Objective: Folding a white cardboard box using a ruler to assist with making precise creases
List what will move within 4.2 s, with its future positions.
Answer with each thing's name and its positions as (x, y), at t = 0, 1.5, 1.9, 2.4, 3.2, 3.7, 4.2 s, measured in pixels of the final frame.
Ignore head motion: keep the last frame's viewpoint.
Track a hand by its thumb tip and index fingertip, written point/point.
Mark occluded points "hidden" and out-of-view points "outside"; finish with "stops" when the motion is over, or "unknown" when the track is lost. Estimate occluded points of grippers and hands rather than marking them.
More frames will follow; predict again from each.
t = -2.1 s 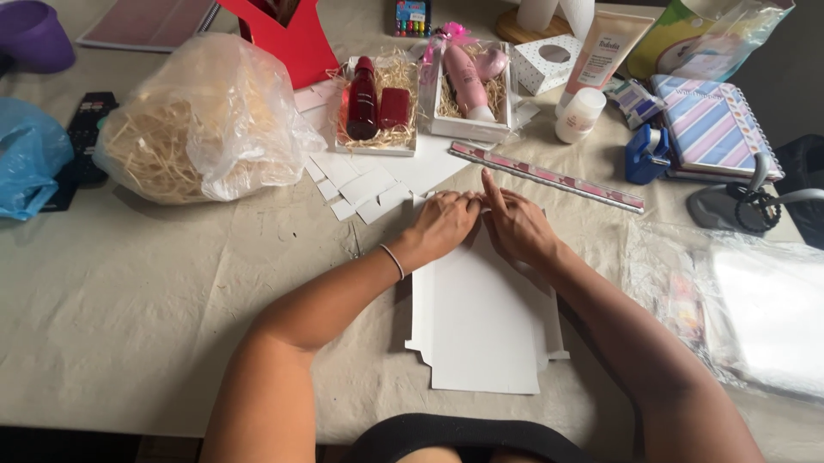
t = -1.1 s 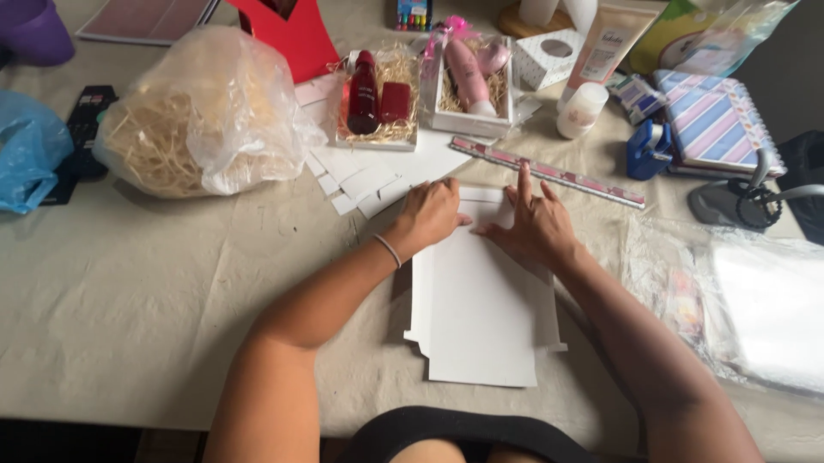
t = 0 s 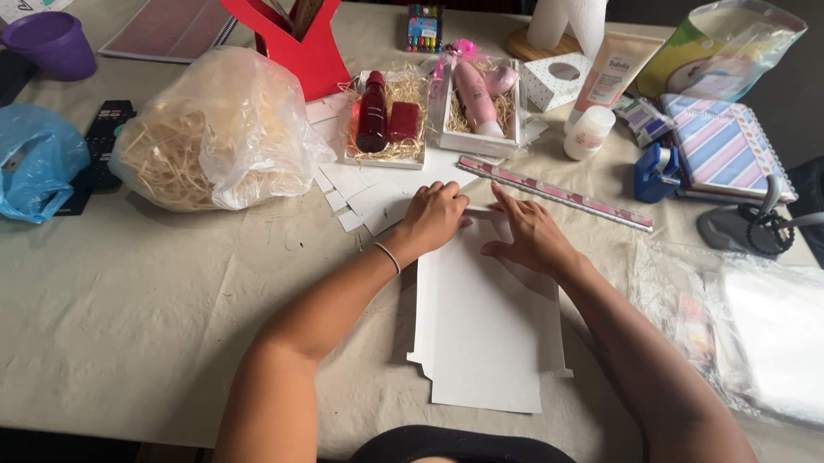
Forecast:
left hand: (470, 220)/(463, 206) (463, 226)/(467, 216) (464, 233)/(478, 216) (468, 241)/(477, 218) (474, 253)/(457, 207) (469, 259)/(460, 206) (460, 256)/(461, 205)
right hand: (487, 250)/(494, 181) (481, 252)/(490, 203) (482, 254)/(492, 199) (486, 255)/(493, 202) (485, 259)/(519, 200) stops

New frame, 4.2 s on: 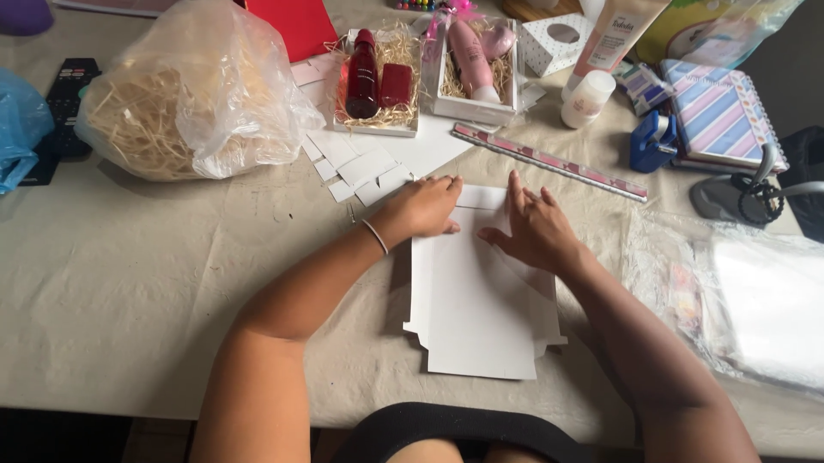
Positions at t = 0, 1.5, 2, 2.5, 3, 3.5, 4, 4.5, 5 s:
white cardboard box blank: (483, 279) (474, 270) (470, 269) (482, 218) (502, 150) (505, 148) (501, 157) (503, 160) (489, 215)
left hand: (458, 230)/(459, 177) (431, 176)/(427, 177) (429, 170)/(424, 175) (410, 129)/(409, 130) (445, 135)/(447, 110) (458, 145)/(444, 97) (446, 126)/(435, 122) (447, 128)/(434, 89) (454, 138)/(448, 100)
right hand: (483, 236)/(517, 172) (530, 201)/(523, 174) (522, 198)/(521, 190) (537, 191)/(534, 181) (571, 139)/(559, 134) (548, 155)/(575, 104) (558, 155)/(567, 160) (568, 141)/(587, 132) (567, 145)/(579, 142)

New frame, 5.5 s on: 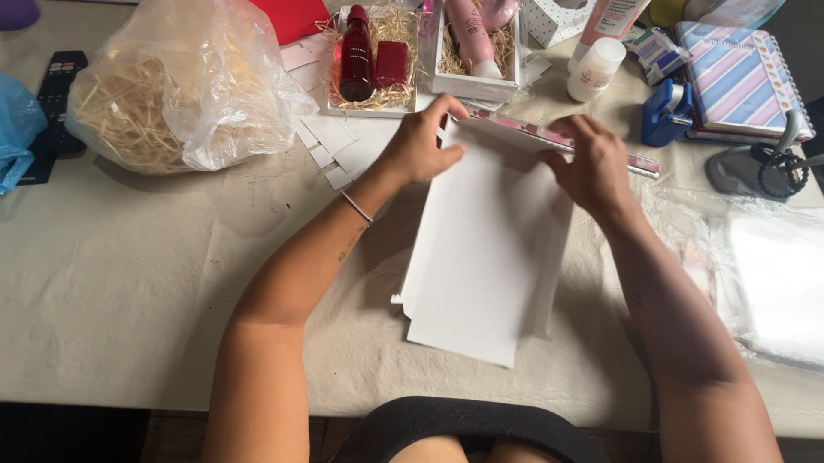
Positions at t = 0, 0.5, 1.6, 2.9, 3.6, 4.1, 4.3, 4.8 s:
white cardboard box blank: (489, 237) (504, 264) (486, 254) (457, 246) (459, 247) (422, 172) (416, 177) (416, 176)
left hand: (458, 148)/(463, 117) (469, 163)/(480, 142) (461, 152)/(465, 122) (449, 137)/(450, 109) (456, 137)/(455, 107) (460, 159)/(465, 136) (494, 156)/(492, 142) (518, 161)/(514, 153)
right hand: (544, 155)/(550, 126) (504, 158)/(492, 138) (492, 141)/(482, 119) (475, 138)/(475, 110) (480, 133)/(473, 119) (521, 137)/(525, 118) (521, 144)/(516, 133) (528, 162)/(526, 146)

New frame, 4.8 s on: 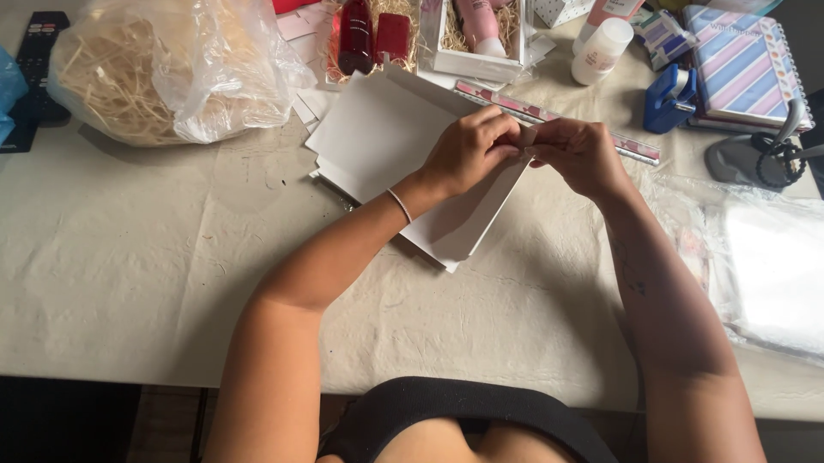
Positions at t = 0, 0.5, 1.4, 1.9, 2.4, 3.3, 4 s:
left hand: (519, 150)/(516, 142) (514, 151)/(509, 147) (510, 154)/(505, 154) (505, 160)/(501, 161) (503, 157)/(498, 156) (508, 154)/(498, 156) (397, 118)/(402, 69)
right hand: (528, 151)/(527, 135) (529, 162)/(530, 131) (528, 163)/(521, 146) (524, 167)/(513, 156) (532, 150)/(529, 134) (515, 146)/(522, 137) (501, 202)/(520, 141)

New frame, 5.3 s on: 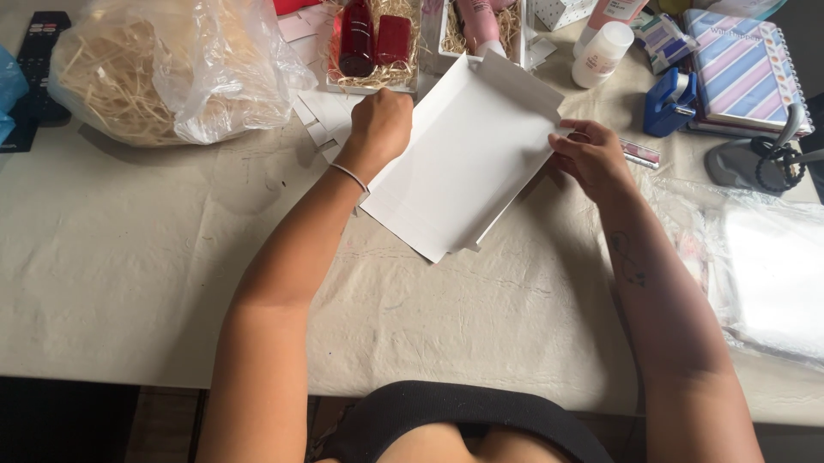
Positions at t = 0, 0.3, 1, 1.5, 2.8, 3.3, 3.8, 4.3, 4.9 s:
white cardboard box blank: (463, 157) (455, 169) (451, 190) (447, 193) (447, 197) (476, 230) (480, 238) (487, 251) (489, 253)
left hand: (400, 119)/(399, 119) (494, 159)/(495, 116) (531, 153)/(536, 114) (528, 167)/(531, 137) (497, 125)/(526, 86) (512, 123)/(502, 126) (524, 138)/(524, 136) (524, 148)/(517, 153) (517, 136)/(528, 133)
right hand: (546, 135)/(560, 122) (542, 142)/(557, 115) (545, 145)/(552, 127) (541, 151)/(543, 141) (550, 147)/(540, 138) (549, 147)/(540, 150) (544, 152)/(544, 145) (542, 159)/(538, 154) (534, 155)/(529, 149)

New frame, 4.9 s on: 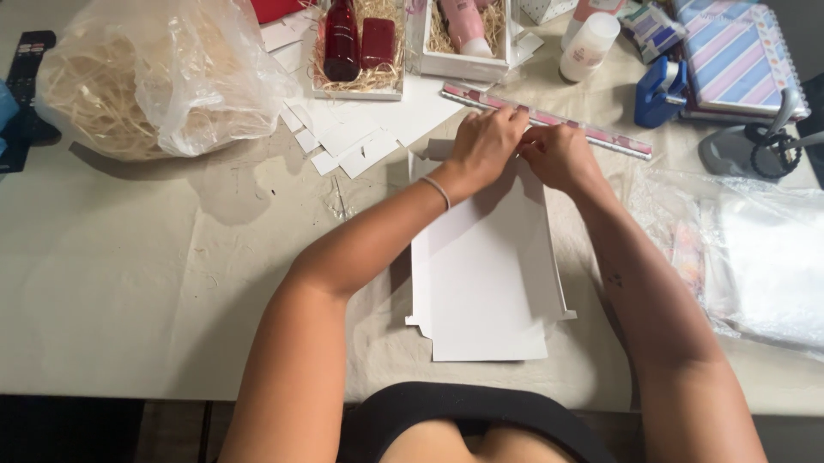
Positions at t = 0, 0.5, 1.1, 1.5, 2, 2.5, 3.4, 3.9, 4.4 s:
white cardboard box blank: (484, 250) (456, 234) (453, 233) (447, 234) (480, 119) (497, 163) (489, 206) (477, 208) (479, 185)
pink patterned ruler: (546, 120) (546, 120) (546, 120) (546, 120) (546, 120) (546, 120) (546, 120) (542, 119) (516, 50)
left hand: (506, 132)/(517, 127) (512, 163)/(502, 163) (509, 161)/(503, 167) (477, 136)/(474, 134) (385, 63)/(379, 69) (417, 217)/(388, 226) (479, 243)/(426, 207) (441, 131)/(436, 117) (428, 124)/(419, 103)
right hand: (525, 149)/(520, 143) (521, 146)/(515, 142) (524, 151)/(514, 149) (513, 143)/(512, 152) (622, 79)/(573, 110) (572, 131)/(584, 104) (577, 110)/(594, 87) (560, 136)/(559, 114) (534, 83)/(530, 50)

